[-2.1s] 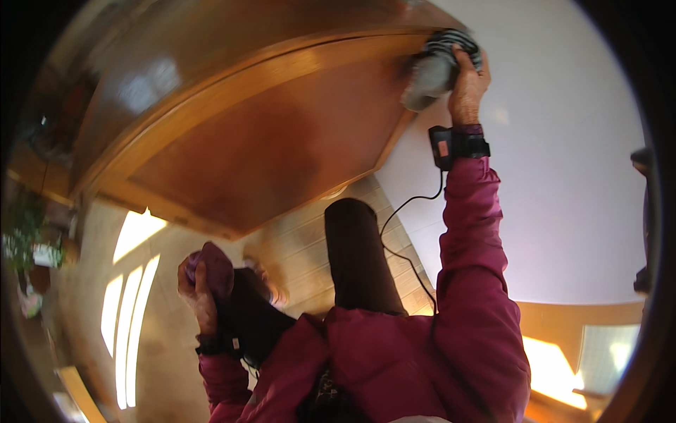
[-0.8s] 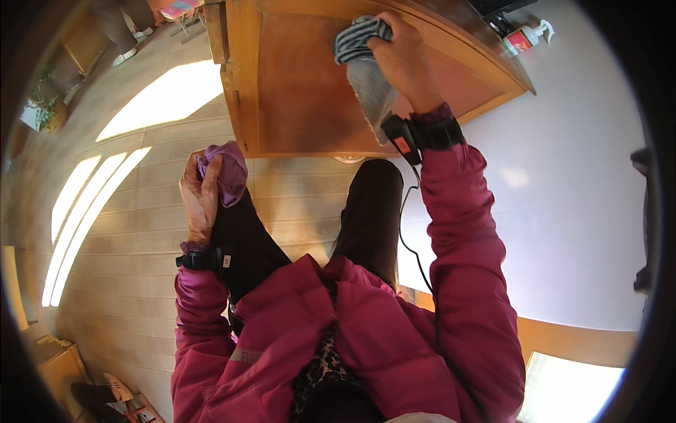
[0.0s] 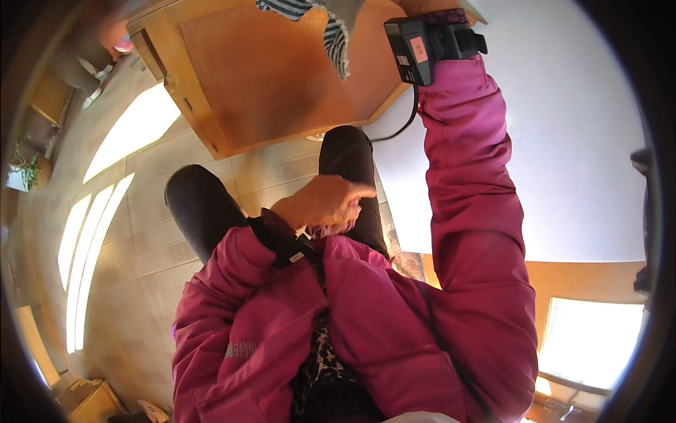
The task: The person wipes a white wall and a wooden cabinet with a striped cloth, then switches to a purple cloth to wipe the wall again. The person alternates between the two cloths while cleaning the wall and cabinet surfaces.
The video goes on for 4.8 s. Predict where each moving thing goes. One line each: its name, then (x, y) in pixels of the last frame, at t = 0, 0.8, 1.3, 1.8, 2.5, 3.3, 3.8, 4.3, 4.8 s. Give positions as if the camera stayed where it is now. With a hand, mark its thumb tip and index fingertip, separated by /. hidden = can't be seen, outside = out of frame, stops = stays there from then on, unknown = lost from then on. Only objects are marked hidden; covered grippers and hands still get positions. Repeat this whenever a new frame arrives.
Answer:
gray striped cloth: (322, 19) hidden hidden (356, 97) (380, 61) (415, 19) outside (153, 57) (306, 34)
purple cloth: (330, 225) hidden hidden hidden hidden (236, 175) (221, 164) (221, 162) (217, 168)
left hand: (355, 213)/(362, 203) (335, 245)/(320, 238) (341, 227)/(337, 228) (375, 264)/(382, 258) (435, 324)/(447, 311) (237, 136)/(246, 136) (211, 132)/(212, 135) (212, 132)/(213, 137) (208, 137)/(212, 138)

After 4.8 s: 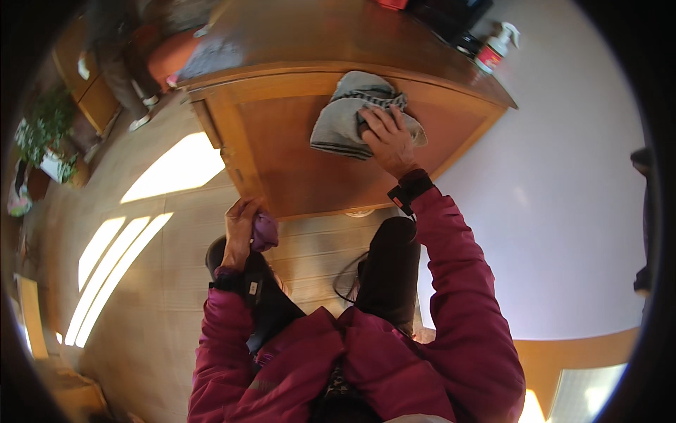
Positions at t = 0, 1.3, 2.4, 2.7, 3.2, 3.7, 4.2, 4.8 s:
gray striped cloth: (357, 114) (288, 136) (272, 191) (288, 200) (273, 195) (239, 194) (202, 191) (273, 165)
purple cloth: (263, 231) (271, 229) (292, 206) (307, 186) (314, 179) (311, 172) (328, 164) (382, 55)
left hand: (258, 200)/(261, 201) (264, 198)/(268, 200) (275, 176)/(282, 169) (254, 182)/(262, 168) (261, 187)/(274, 175) (213, 190)/(229, 176) (173, 198)/(183, 178) (272, 178)/(269, 156)
right hand: (369, 137)/(368, 134) (278, 156)/(286, 143) (287, 189)/(277, 185) (307, 179)/(295, 164) (325, 168)/(302, 164) (324, 157)/(304, 147) (322, 145)/(315, 139) (369, 47)/(377, 31)

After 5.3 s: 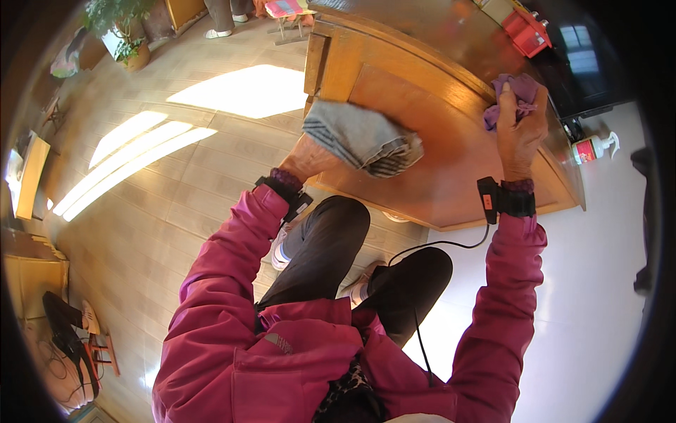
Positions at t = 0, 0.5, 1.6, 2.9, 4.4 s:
gray striped cloth: (362, 137) (370, 147) (310, 145) (315, 84) (305, 162)
purple cloth: (512, 100) (512, 102) (522, 104) (537, 125) (546, 131)
left hand: (346, 145)/(356, 123) (357, 155)/(367, 139) (310, 158)/(311, 141) (318, 100)/(324, 88) (301, 165)/(305, 163)
right hand: (504, 84)/(519, 82) (504, 85)/(519, 82) (518, 90)/(521, 86) (532, 106)/(546, 106) (540, 111)/(537, 108)

